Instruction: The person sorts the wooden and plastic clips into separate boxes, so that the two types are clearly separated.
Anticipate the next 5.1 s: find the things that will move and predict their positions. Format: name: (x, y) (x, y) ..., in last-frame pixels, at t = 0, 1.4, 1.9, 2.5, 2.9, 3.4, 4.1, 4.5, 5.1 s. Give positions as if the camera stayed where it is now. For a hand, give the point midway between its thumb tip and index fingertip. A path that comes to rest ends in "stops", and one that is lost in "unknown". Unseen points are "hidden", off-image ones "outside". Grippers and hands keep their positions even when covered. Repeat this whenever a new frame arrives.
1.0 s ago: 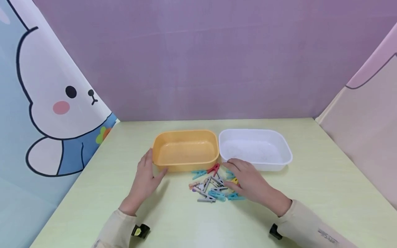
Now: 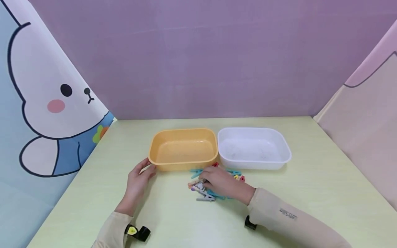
wooden clip with white decoration: (201, 185) (200, 184) (202, 179) (205, 168) (202, 159) (197, 147) (188, 136) (185, 132) (185, 132)
right hand: (200, 184) (198, 183) (201, 178) (204, 166) (201, 160) (196, 147) (188, 135) stops

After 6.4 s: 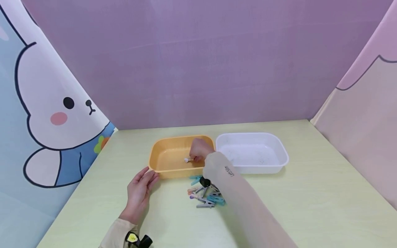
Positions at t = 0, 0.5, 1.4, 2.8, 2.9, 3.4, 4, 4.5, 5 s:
wooden clip with orange decoration: (192, 190) (192, 190) (192, 190) (192, 190) (192, 190) (190, 191) (189, 191) (189, 183) (187, 170)
right hand: (191, 157) (190, 154) (187, 159) (186, 191) (186, 192) (187, 194) (187, 192) (184, 184) (185, 171)

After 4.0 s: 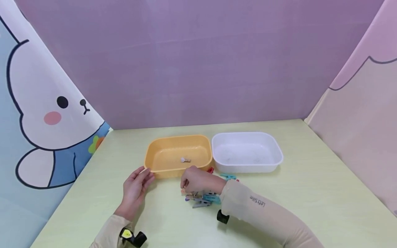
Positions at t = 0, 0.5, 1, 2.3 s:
wooden clip with orange decoration: (185, 191) (185, 183) (183, 170) (182, 144)
right hand: (182, 192) (179, 184) (181, 171) (179, 143)

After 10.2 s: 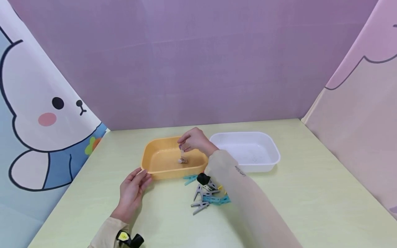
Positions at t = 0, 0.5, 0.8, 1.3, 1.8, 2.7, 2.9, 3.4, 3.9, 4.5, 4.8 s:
wooden clip with purple decoration: (182, 149) (185, 149) (187, 152) (187, 156) stops
right hand: (178, 145) (182, 146) (185, 148) (185, 150) (186, 151) (185, 149) (187, 150) (191, 160) (199, 177) (203, 185) (204, 187)

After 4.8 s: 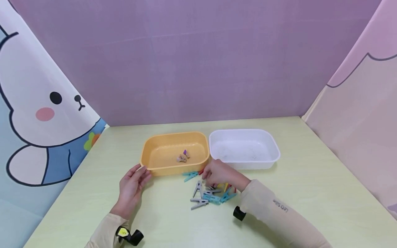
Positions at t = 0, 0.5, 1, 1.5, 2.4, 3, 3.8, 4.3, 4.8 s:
wooden clip with black decoration: (209, 186) (209, 186) (209, 186) (209, 186) (211, 188) (208, 186) (201, 178) (195, 168) (187, 158)
right hand: (203, 184) (204, 189) (204, 188) (205, 188) (208, 186) (205, 183) (198, 174) (192, 165) (185, 154)

